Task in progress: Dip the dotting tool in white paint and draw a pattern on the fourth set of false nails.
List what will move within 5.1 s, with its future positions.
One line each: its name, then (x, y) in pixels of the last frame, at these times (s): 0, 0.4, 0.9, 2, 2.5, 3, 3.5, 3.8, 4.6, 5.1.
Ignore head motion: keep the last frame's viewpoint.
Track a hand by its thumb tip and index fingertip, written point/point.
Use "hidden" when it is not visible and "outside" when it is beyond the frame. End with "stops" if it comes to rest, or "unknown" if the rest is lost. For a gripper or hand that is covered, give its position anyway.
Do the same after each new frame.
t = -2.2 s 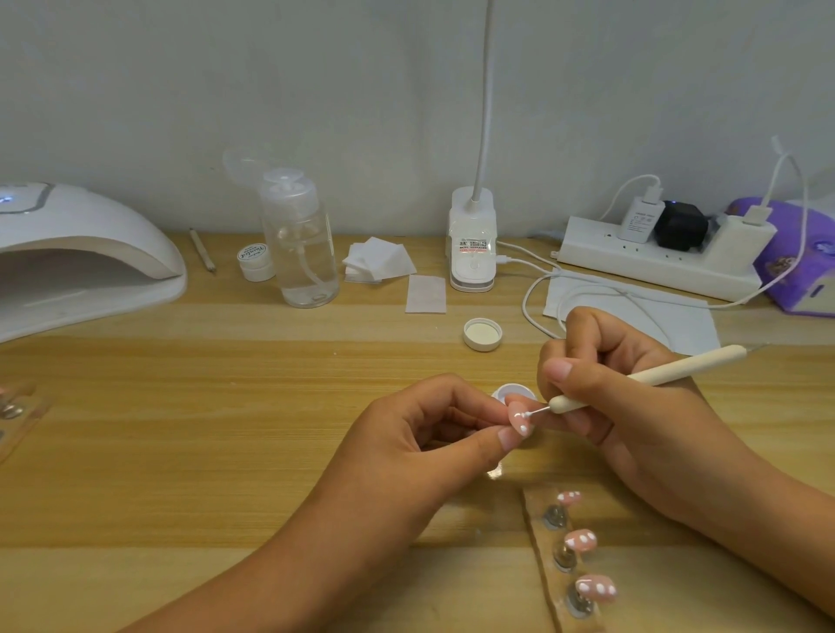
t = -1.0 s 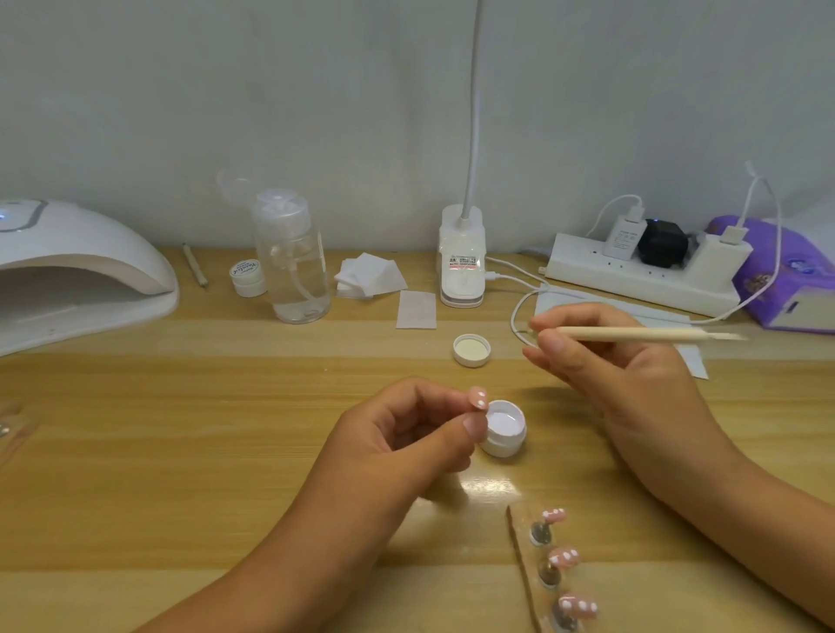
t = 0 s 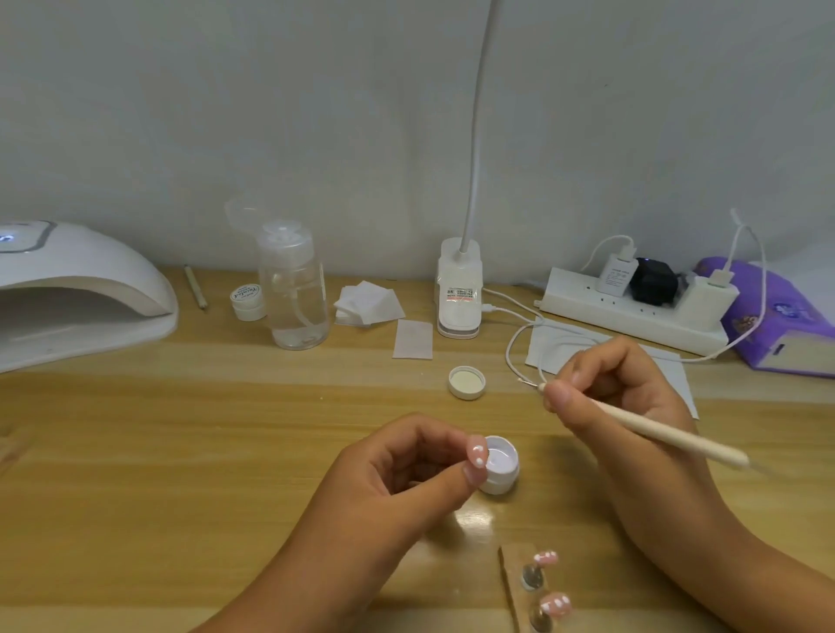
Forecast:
cream dotting tool: (646, 427) (632, 439) (625, 448) (623, 449) (634, 424) (560, 391) (544, 394) (582, 378) (630, 444) (623, 447)
large pink dotted false nail on stand: (478, 453) (494, 473) (498, 480) (498, 482) (503, 482) (459, 428) (463, 435) (468, 441) (499, 484) (499, 485)
left hand: (512, 479)/(498, 462) (511, 497)/(504, 483) (512, 506)/(507, 491) (518, 508)/(509, 495) (508, 504)/(508, 496) (465, 451)/(477, 433) (476, 458)/(479, 444) (481, 470)/(481, 451) (510, 507)/(510, 501) (508, 508)/(508, 502)
right hand: (537, 395)/(569, 396) (532, 424)/(585, 449) (535, 433)/(573, 453) (536, 438)/(573, 453) (572, 387)/(555, 392) (506, 421)/(495, 433) (500, 428)/(486, 438) (515, 394)/(508, 409) (535, 429)/(570, 448) (531, 436)/(564, 452)

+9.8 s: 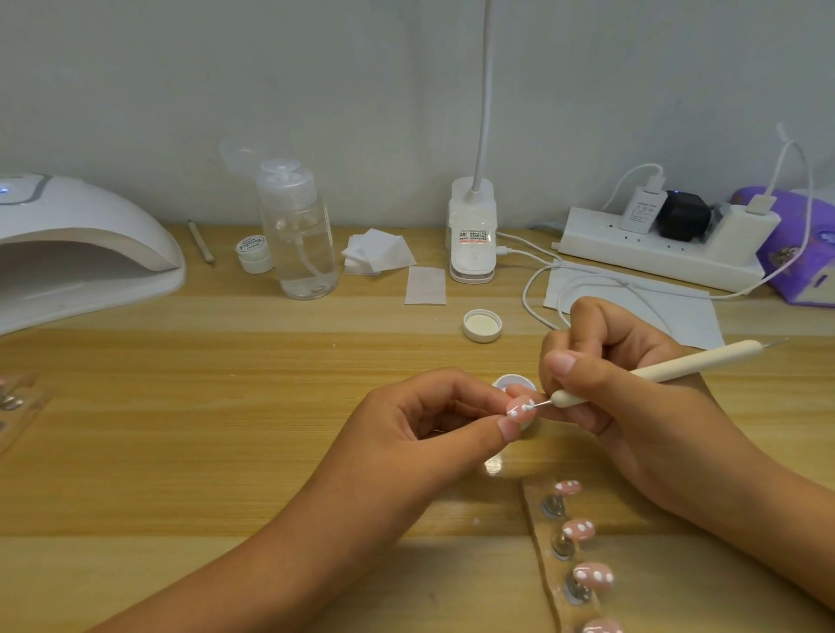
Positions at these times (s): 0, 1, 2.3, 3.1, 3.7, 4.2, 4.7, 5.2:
cream dotting tool: (658, 373) (655, 379) (671, 327) (677, 329) (648, 290) (683, 363) (668, 361) (662, 366)
large pink dotted false nail on stand: (521, 410) (525, 412) outside outside stops
smallest pink dotted false nail on stand: (564, 492) (564, 492) (564, 492) (564, 492) (555, 451) (533, 423) stops
left hand: (532, 433)/(539, 424) (528, 434)/(532, 428) outside (528, 489)/(515, 487) (563, 479)/(557, 466) (534, 450)/(541, 439) (529, 439)/(534, 431) (529, 441)/(540, 433)
right hand: (553, 364)/(595, 380) (560, 361)/(588, 380) (581, 282)/(613, 316) (593, 272)/(596, 303) (568, 308)/(557, 316) (557, 357)/(605, 369) (561, 351)/(602, 380) (554, 357)/(596, 382)

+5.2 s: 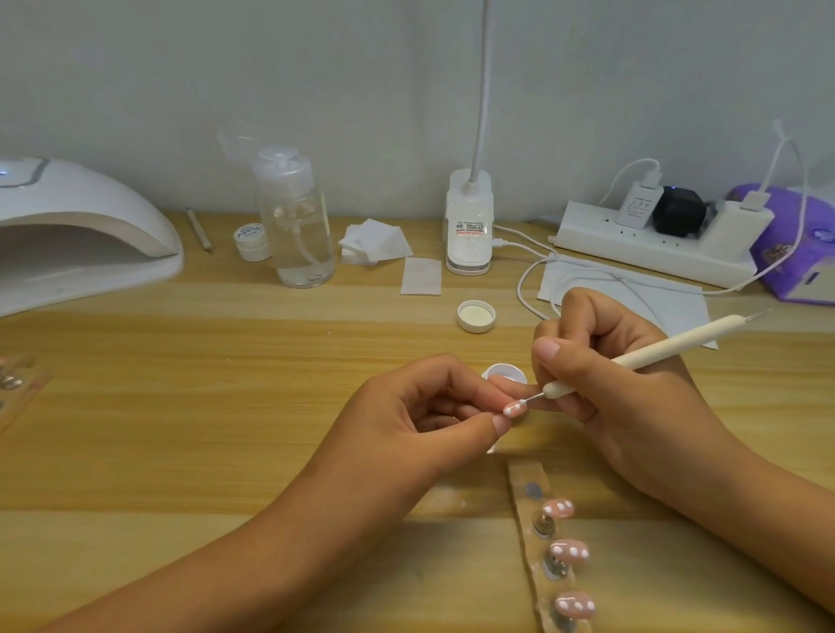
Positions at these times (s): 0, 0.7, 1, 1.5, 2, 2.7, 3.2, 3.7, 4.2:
cream dotting tool: (645, 355) (647, 355) (645, 357) (657, 337) (660, 329) (648, 302) (650, 298) (587, 313) (620, 306)
smallest pink dotted false nail on stand: (514, 409) (516, 410) (516, 410) (543, 462) (539, 482) stops
small pink dotted false nail on stand: (555, 512) (555, 512) (555, 512) (555, 512) (555, 512) (557, 507) (543, 481) (485, 374) (491, 380)
left hand: (514, 426)/(526, 419) (512, 428)/(526, 420) (512, 428)/(525, 419) (555, 489)/(554, 468) (554, 559)/(571, 521) (576, 546)/(581, 519) (561, 532)/(545, 513) (495, 407)/(501, 384) (494, 406)/(505, 387)
right hand: (540, 346)/(581, 370) (542, 346)/(581, 370) (540, 345)/(576, 372) (554, 311)/(587, 343) (575, 281)/(560, 315) (593, 265)/(557, 333) (568, 283)/(538, 316) (524, 337)/(507, 356) (541, 328)/(521, 342)

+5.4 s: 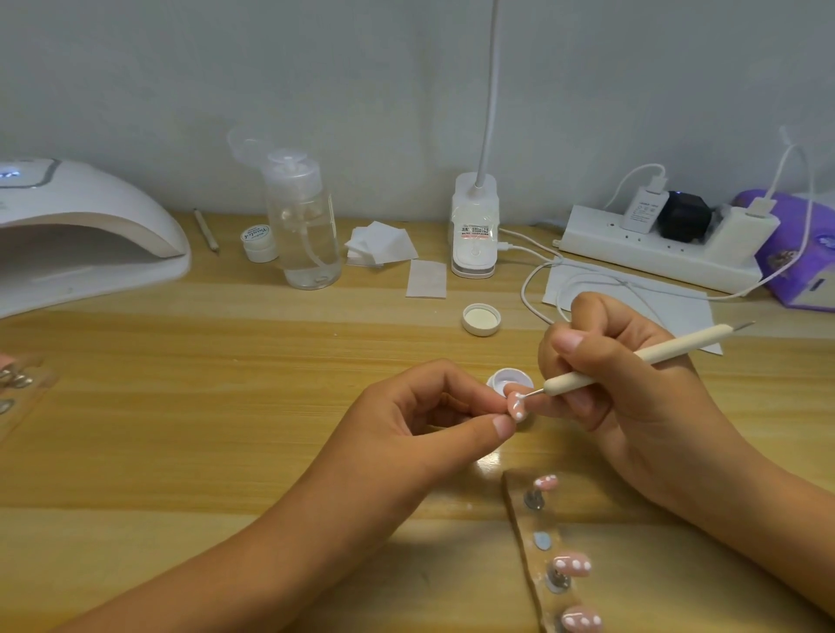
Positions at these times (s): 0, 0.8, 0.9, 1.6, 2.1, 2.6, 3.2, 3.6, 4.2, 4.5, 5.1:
cream dotting tool: (639, 358) (641, 353) (640, 355) (633, 365) (630, 364) (634, 354) (628, 353) (627, 353) (644, 330) stops
small pink dotted false nail on stand: (517, 406) (518, 406) (516, 407) (516, 406) (516, 405) (516, 403) (516, 404) (516, 403) (508, 413) (560, 523) (553, 492)
left hand: (521, 432)/(523, 422) (520, 431)/(523, 421) (520, 431)/(523, 421) (535, 431)/(520, 421) (522, 429)/(522, 420) (521, 430)/(523, 420) (534, 431)/(524, 421) (529, 435)/(524, 422) (524, 456)/(512, 440) (555, 543)/(546, 533) (555, 587)/(568, 572)
right hand: (555, 342)/(595, 370) (557, 335)/(598, 362) (563, 331)/(600, 364) (554, 349)/(591, 375) (552, 349)/(591, 375) (559, 335)/(594, 365) (542, 347)/(585, 359) (538, 341)/(589, 360) (581, 278)/(597, 324) (577, 277)/(591, 320) (573, 280)/(588, 315)

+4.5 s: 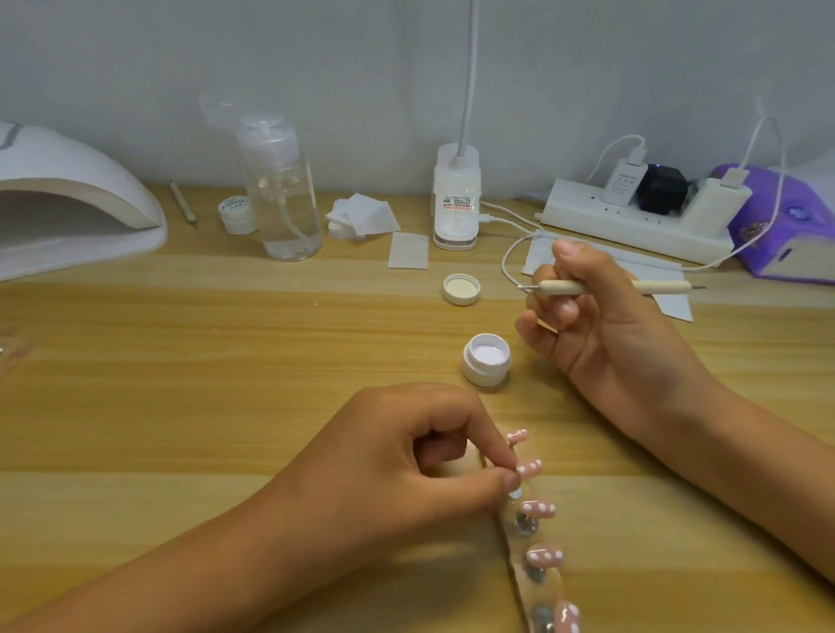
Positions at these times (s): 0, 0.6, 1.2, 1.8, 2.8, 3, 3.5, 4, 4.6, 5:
cream dotting tool: (613, 287) (614, 287) (613, 287) (611, 290) (607, 310) (602, 313) stops
small pink dotted false nail on stand: (527, 470) (521, 440) stops
medium pink dotted false nail on stand: (535, 513) (537, 513) (529, 471) (536, 473) stops
medium pink dotted false nail on stand: (541, 561) (541, 561) (541, 561) (548, 509) (474, 356) stops
cardboard nail holder strip: (522, 532) (522, 532) (518, 493) stops
left hand: (523, 490)/(515, 480) (521, 528)/(534, 515) (527, 489)/(534, 485) (546, 535)/(554, 529) (482, 380)/(487, 367) (486, 380)/(486, 369) stops
right hand: (550, 240)/(563, 281) (547, 243)/(561, 277) (546, 251)/(564, 286) (542, 254)/(561, 291) (519, 293)/(565, 321) (527, 295)/(556, 327) (519, 302)/(554, 325) (521, 301)/(551, 324) (515, 300)/(551, 325) (517, 288)/(549, 318)

